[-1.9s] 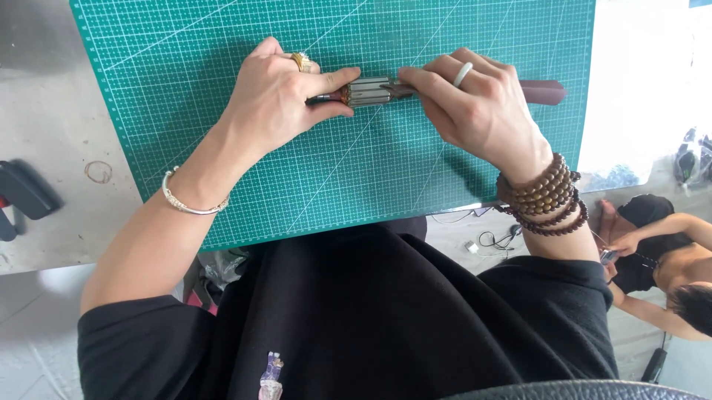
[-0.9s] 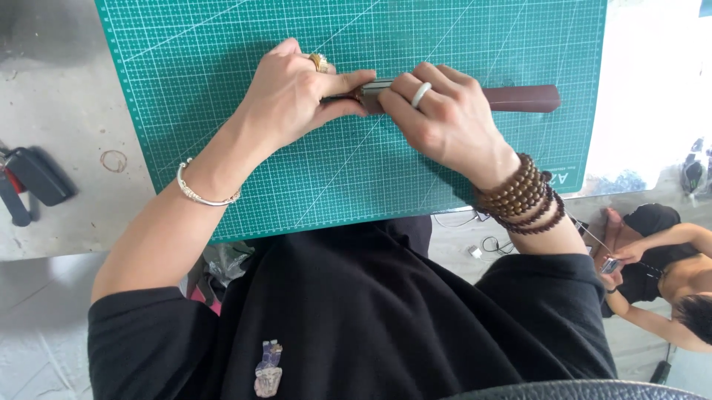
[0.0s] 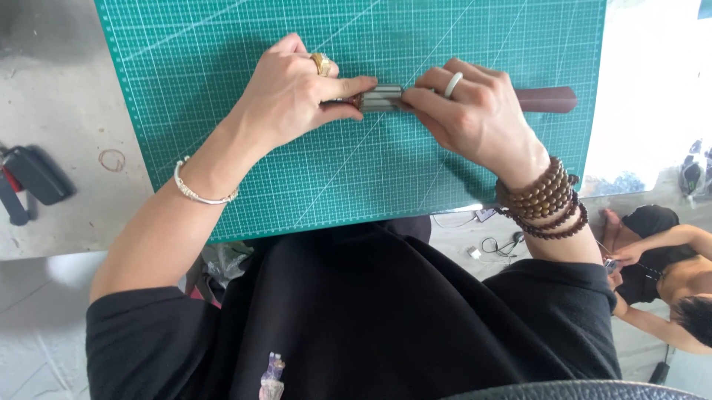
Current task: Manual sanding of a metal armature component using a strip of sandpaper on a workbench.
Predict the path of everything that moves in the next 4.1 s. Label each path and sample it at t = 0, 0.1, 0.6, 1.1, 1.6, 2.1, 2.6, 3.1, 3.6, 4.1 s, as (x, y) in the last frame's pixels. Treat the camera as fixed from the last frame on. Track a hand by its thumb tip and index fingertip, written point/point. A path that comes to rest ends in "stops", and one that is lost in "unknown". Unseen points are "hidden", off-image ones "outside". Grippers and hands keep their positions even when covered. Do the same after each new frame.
maroon sandpaper strip: (487, 100) (488, 101) (483, 98) (481, 99) (473, 101) (497, 102) (496, 105) (479, 106) (482, 106) (510, 112)
right hand: (404, 93)/(411, 98) (404, 90)/(412, 96) (394, 90)/(405, 97) (394, 89)/(405, 98) (389, 94)/(406, 103) (419, 94)/(423, 95) (418, 86)/(424, 105) (384, 92)/(403, 115) (387, 96)/(401, 111) (437, 90)/(448, 96)

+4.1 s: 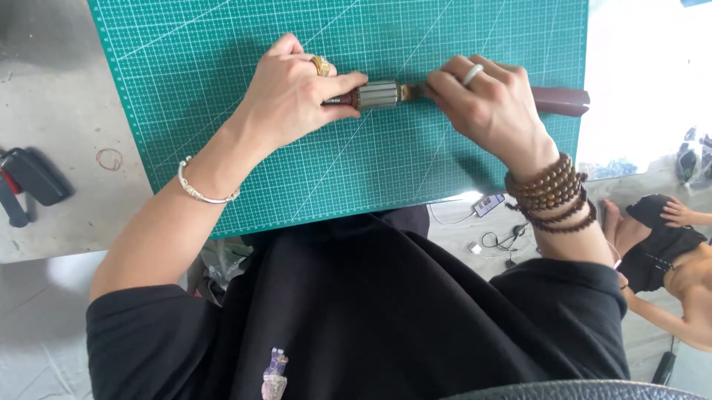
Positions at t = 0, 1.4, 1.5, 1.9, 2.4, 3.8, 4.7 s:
metal motor armature: (378, 94) (361, 103) (367, 102) (364, 99) (368, 99) (372, 94) (363, 89)
maroon sandpaper strip: (498, 97) (454, 108) (463, 106) (464, 103) (466, 104) (468, 102) (450, 94)
right hand: (426, 79)/(437, 84) (391, 123)/(371, 95) (400, 122)/(381, 94) (395, 120)/(379, 94) (396, 121)/(380, 90) (402, 110)/(388, 91) (387, 115)/(370, 89)

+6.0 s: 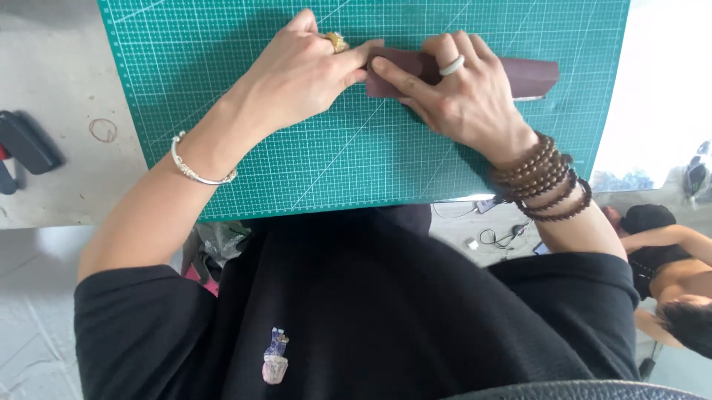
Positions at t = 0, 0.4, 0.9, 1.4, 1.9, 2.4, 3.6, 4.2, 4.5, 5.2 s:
metal motor armature: (366, 70) (392, 63) (369, 62) (386, 51) (386, 37) (375, 29) (396, 28) (390, 23) (392, 22) (380, 40)
maroon sandpaper strip: (463, 76) (495, 74) (470, 69) (485, 57) (492, 48) (475, 34) (535, 50) (529, 52) (531, 53) (527, 67)
left hand: (367, 71)/(381, 41) (370, 84)/(385, 31) (365, 64)/(381, 33) (367, 54)/(372, 20) (358, 45)/(360, 14) (361, 40)/(362, 13) (357, 40)/(371, 9) (355, 36)/outside (370, 55)/outside (360, 62)/(364, 19)
right hand: (395, 89)/(382, 60) (427, 78)/(416, 49) (400, 78)/(386, 51) (416, 55)/(409, 27) (419, 63)/(408, 31) (399, 53)/(386, 24) (475, 27)/outside (474, 29)/outside (478, 22)/outside (458, 53)/(463, 5)

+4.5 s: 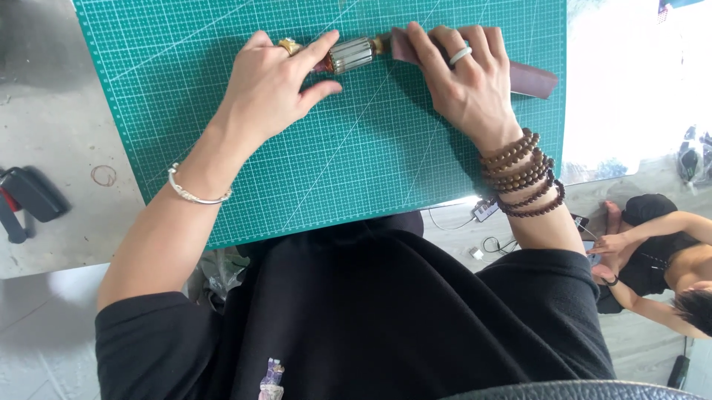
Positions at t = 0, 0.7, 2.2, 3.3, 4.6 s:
metal motor armature: (353, 54) (344, 70) (340, 79) (322, 79) (324, 78)
maroon sandpaper strip: (474, 66) (476, 78) (442, 76) (422, 72) (418, 73)
left hand: (338, 84)/(335, 33) (329, 91)/(328, 55) (326, 93)/(336, 59) stops
right hand: (424, 45)/(412, 24) (415, 73)/(409, 33) (380, 86)/(353, 70) (344, 89)/(325, 71) (349, 93)/(327, 70)

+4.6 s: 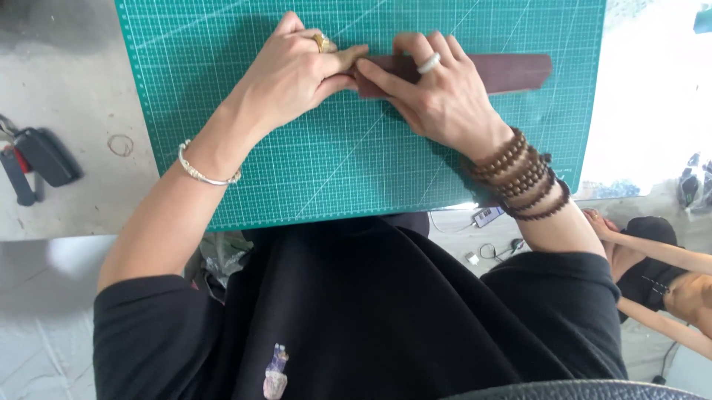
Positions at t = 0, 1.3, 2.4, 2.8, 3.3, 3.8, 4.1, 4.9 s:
metal motor armature: (354, 70) (380, 68) (377, 62) (376, 78) (381, 77) (379, 79) (378, 82) (378, 69)
maroon sandpaper strip: (454, 74) (500, 84) (437, 97) (424, 100) (423, 101) (417, 103) (416, 107) (425, 96)
left hand: (355, 84)/(365, 51) (357, 83)/(362, 46) (370, 78)/(360, 48) (381, 89)/(352, 88) (381, 93)/(355, 94) (380, 92)/(356, 91) (379, 93)/(357, 90) (379, 89)/(349, 92)
right hand: (380, 88)/(362, 62) (436, 67)/(429, 45) (400, 63)/(416, 65) (390, 61)/(407, 66) (389, 65)/(409, 72) (384, 69)/(403, 68) (383, 66)/(400, 67) (394, 56)/(395, 45)

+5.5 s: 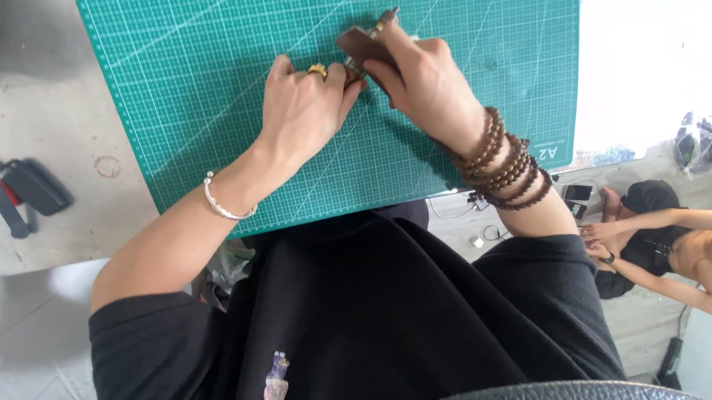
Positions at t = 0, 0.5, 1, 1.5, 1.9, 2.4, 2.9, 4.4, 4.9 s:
right hand: (368, 60)/(370, 40) (366, 56)/(389, 62) (363, 54)/(389, 63) (359, 58)/(382, 62) (359, 52)/(381, 58) (355, 56)/(372, 58) (352, 58)/(374, 65) (358, 54)/(375, 55) (360, 51)/(378, 57)

